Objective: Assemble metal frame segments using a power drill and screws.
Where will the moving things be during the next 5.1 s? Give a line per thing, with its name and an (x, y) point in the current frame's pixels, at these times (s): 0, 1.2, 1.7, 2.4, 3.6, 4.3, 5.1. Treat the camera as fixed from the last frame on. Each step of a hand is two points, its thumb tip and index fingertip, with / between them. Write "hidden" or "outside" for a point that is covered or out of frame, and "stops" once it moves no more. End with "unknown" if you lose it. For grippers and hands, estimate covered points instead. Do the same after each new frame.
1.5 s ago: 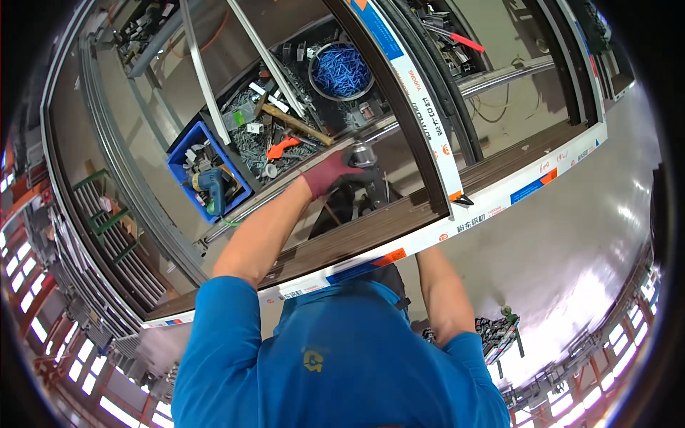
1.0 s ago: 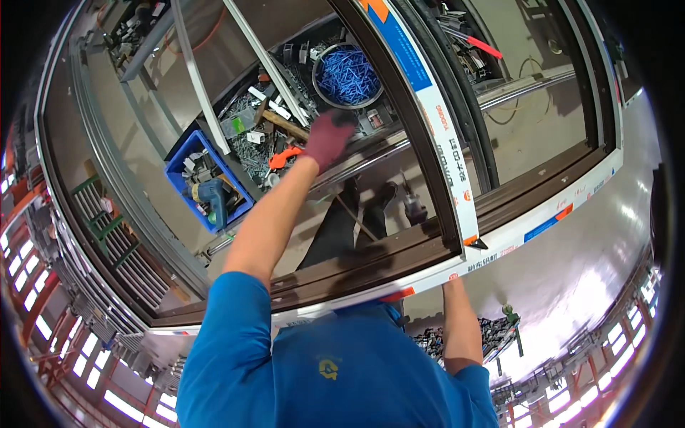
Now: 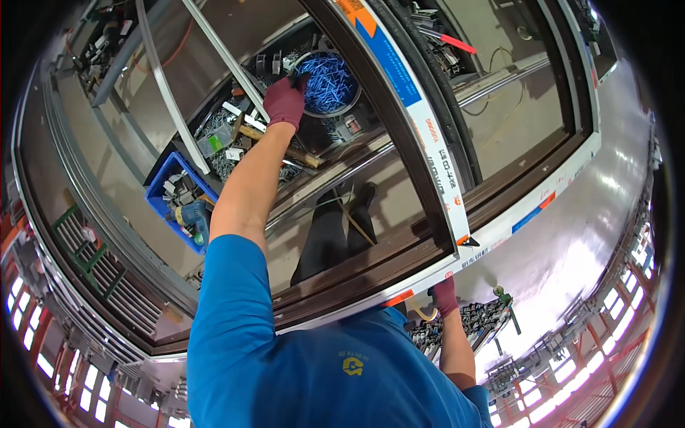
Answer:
silver and black pneumatic screwdriver: (424, 296) (502, 284) (480, 305) (475, 302) (454, 287) stops
blue screw: hidden hidden (472, 282) (465, 275) (456, 259) (455, 258) (459, 264)
left hand: (307, 76)/(296, 82) (391, 331)/(394, 319) (467, 291)/(470, 279) (469, 277)/(464, 265) (436, 183)/(416, 189) (428, 172)/(404, 170) (444, 184)/(423, 192)
right hand: (427, 279)/(429, 275) (511, 290)/(492, 287) (483, 324)/(482, 300) (473, 325)/(478, 297) (452, 309)/(456, 285) (447, 307)/(451, 285) (446, 310)/(449, 282)

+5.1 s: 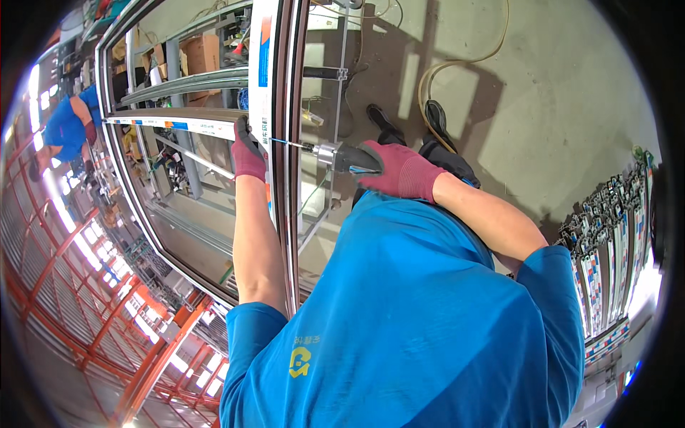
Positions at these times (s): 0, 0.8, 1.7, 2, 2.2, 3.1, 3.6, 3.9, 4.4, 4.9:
silver and black pneumatic screwdriver: (348, 158) (348, 157) (334, 153) (330, 151) (331, 150) (345, 145) (332, 164) (337, 162) (362, 152) (357, 144)
blue screw: hidden hidden hidden hidden hidden hidden (271, 156) (276, 151) (284, 129) (297, 128)
left hand: (239, 116)/(256, 122) (243, 116)/(257, 124) (245, 116)/(260, 123) (246, 116)/(263, 125) (244, 117)/(262, 125) (241, 153)/(241, 144) (263, 155)/(255, 142) (267, 153)/(260, 140) (298, 130)/(297, 120) (306, 128)/(304, 117)
right hand: (365, 181)/(363, 151) (364, 181)/(365, 148) (349, 178)/(352, 140) (343, 176)/(347, 137) (346, 175)/(348, 136) (365, 175)/(363, 141) (353, 192)/(348, 161) (358, 191)/(352, 160) (375, 180)/(377, 144) (371, 172)/(373, 140)

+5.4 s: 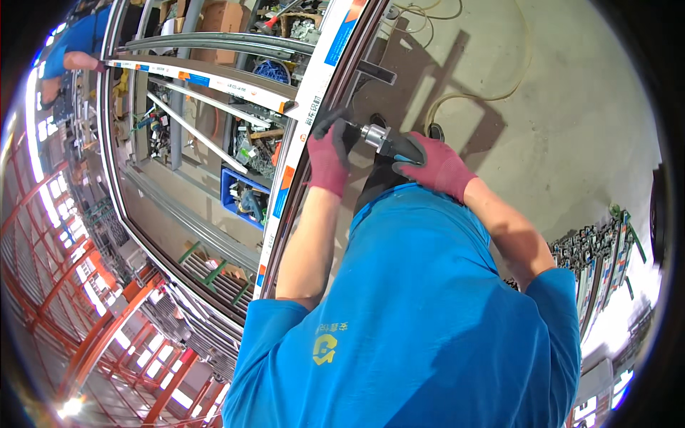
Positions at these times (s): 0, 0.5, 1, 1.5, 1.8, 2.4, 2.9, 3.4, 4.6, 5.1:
silver and black pneumatic screwdriver: (391, 142) (390, 142) (388, 143) (380, 138) (377, 136) (385, 133) (307, 140) (278, 155) (267, 163) (267, 163)
short white-filmed metal profile: hidden hidden hidden hidden hidden hidden hidden hidden (216, 154) (260, 268)
left hand: (338, 122)/(339, 112) (279, 87)/(295, 100) (281, 89)/(293, 102) (281, 91)/(296, 104) (278, 88)/(291, 106) (279, 96)/(296, 104) (306, 130)/(320, 137) (267, 143)/(275, 142) (266, 195)/(238, 189) (269, 244)/(259, 237)
right hand: (403, 169)/(405, 140) (402, 170)/(404, 138) (400, 171)/(404, 135) (391, 164)/(397, 127) (388, 164)/(394, 125) (391, 154)/(401, 132) (348, 167)/(347, 146) (340, 54)/(346, 46) (241, 182)/(226, 174) (279, 214)/(272, 200)

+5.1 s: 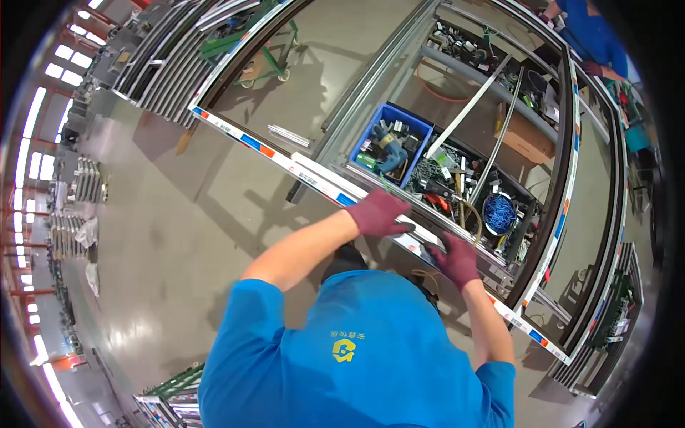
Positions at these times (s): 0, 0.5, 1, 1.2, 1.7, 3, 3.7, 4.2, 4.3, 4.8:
short white-filmed metal profile: (369, 204) (249, 134) (239, 137) (242, 130) (221, 147) (242, 135) (239, 127) stops
wooden-handled hammer: (461, 203) (461, 203) (461, 203) (461, 203) (459, 203) (477, 190) (328, 178) (344, 208) (338, 200) (292, 195)
small silver metal bracket: hidden hidden hidden hidden hidden (505, 140) (309, 147) (268, 141) (265, 139) (256, 136)
left hand: (404, 231)/(405, 209) (264, 138)/(264, 136) (239, 131)/(242, 129) (236, 122)/(241, 113) (226, 136)/(227, 133) (242, 132)/(247, 126) (305, 151)/(298, 133) (263, 138)/(273, 135) (260, 134)/(269, 131) (252, 131)/(259, 124)
right hand: (436, 252)/(445, 241) (388, 218)/(393, 207) (455, 236)/(456, 233) (470, 224)/(472, 226) (448, 185)/(460, 181) (492, 144)/(500, 134) (304, 166)/(319, 140) (334, 162)/(339, 154) (318, 171)/(321, 165) (294, 159)/(295, 156)

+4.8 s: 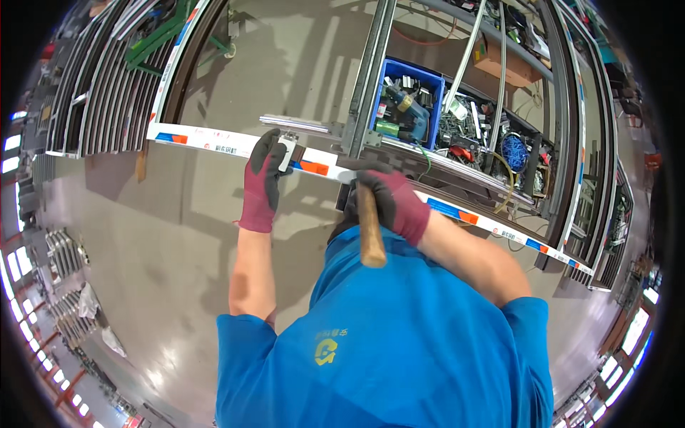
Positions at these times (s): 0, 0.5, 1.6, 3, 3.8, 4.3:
wooden-handled hammer: (367, 214) (469, 191) (451, 123) (396, 103) (399, 125) (417, 111)
small silver metal bracket: (285, 151) (347, 150) (336, 161) (340, 163) (338, 167) (381, 133)
left hand: (282, 148)/(277, 131) (351, 147)/(358, 122) (334, 168)/(337, 158) (336, 172)/(336, 163) (332, 174)/(337, 162) (387, 156)/(388, 122)
right hand: (364, 172)/(356, 164) (462, 165)/(457, 148) (450, 139)/(441, 145) (392, 147)/(389, 147) (402, 150)/(400, 152) (388, 143)/(391, 144)

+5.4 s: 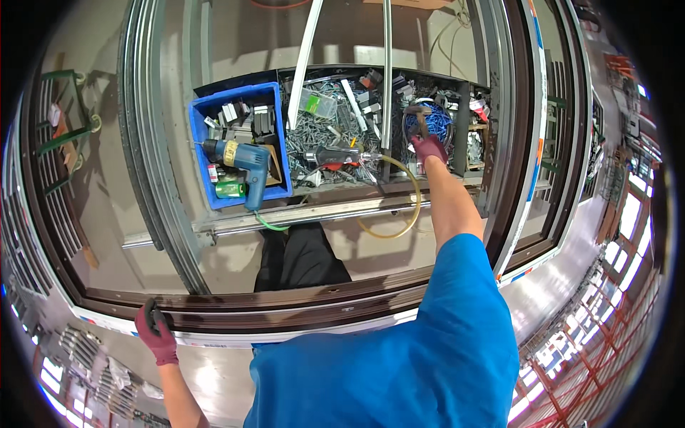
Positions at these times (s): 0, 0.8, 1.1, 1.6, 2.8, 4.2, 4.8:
wooden-handled hammer: (426, 137) (396, 157) (396, 157) hidden hidden hidden hidden
blue power drill with yellow patch: (244, 157) (235, 159) (263, 154) (168, 259) (148, 281) (129, 300) (128, 300)
left hand: (157, 314)/(150, 303) (165, 325)/(159, 316) (159, 321)/(147, 312) (144, 318)/(135, 313) (145, 326)/(134, 318) stops
right hand: (410, 137)/(429, 139) (257, 161)/(258, 162) (314, 153)/(305, 150) (222, 235)/(199, 192) (178, 238)/(172, 221) (161, 258)/(153, 238) (166, 262)/(158, 243)

